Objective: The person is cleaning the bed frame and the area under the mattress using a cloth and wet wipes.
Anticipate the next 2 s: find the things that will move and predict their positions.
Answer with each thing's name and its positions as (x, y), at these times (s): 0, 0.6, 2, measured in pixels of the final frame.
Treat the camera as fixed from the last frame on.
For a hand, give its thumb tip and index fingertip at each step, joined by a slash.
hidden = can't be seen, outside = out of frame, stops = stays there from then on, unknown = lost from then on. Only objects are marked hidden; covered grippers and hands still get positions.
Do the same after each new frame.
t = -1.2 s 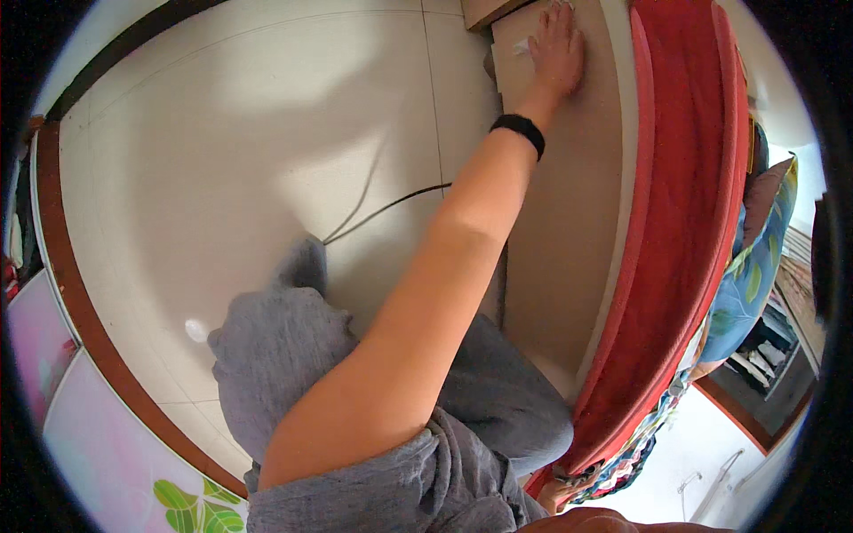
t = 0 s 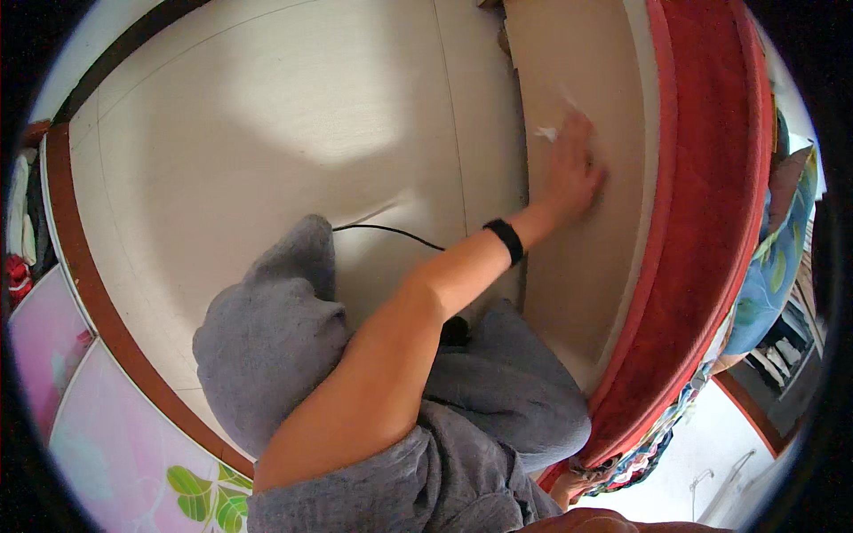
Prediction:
left hand: (592, 152)/(578, 110) (554, 14)/outside (571, 238)/(588, 234)

